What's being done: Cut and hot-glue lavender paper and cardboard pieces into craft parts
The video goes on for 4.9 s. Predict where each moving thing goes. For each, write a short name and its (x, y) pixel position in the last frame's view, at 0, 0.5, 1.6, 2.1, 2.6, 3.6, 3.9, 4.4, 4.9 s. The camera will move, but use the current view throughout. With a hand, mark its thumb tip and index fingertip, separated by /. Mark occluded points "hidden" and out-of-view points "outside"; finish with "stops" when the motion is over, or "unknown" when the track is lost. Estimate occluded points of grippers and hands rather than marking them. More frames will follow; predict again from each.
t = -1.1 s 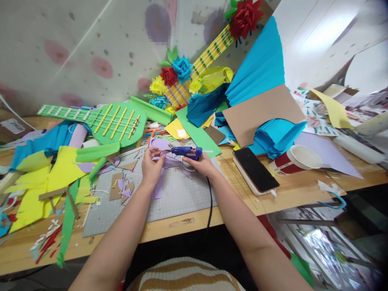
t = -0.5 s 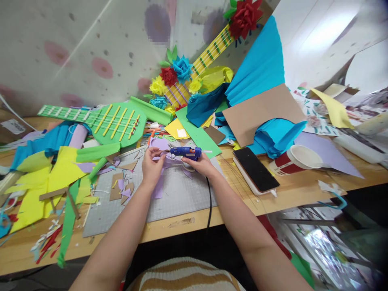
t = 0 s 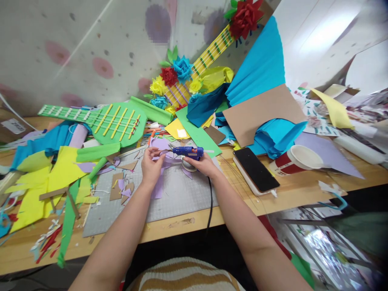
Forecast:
blue hot glue gun: (188, 152) (189, 152) (190, 151) (204, 147) stops
small lavender paper strip: (163, 152) (163, 152) (163, 153) (167, 156) (166, 154) (167, 155) (168, 156) (170, 158) (171, 159)
left hand: (165, 155)/(157, 150) (165, 154)/(157, 151) (166, 155)/(158, 151) (170, 156)/(167, 152) (169, 154)/(165, 151) (170, 156)/(165, 153) (169, 155)/(164, 153) (168, 154)/(163, 154) (169, 155)/(166, 156)
right hand: (184, 159)/(183, 154) (185, 159)/(184, 156) (186, 158)/(186, 153) (200, 152)/(204, 149) (235, 161)/(243, 155) (170, 159)/(172, 150) (176, 156)/(177, 152) (176, 159)/(176, 153) (177, 160)/(175, 154)

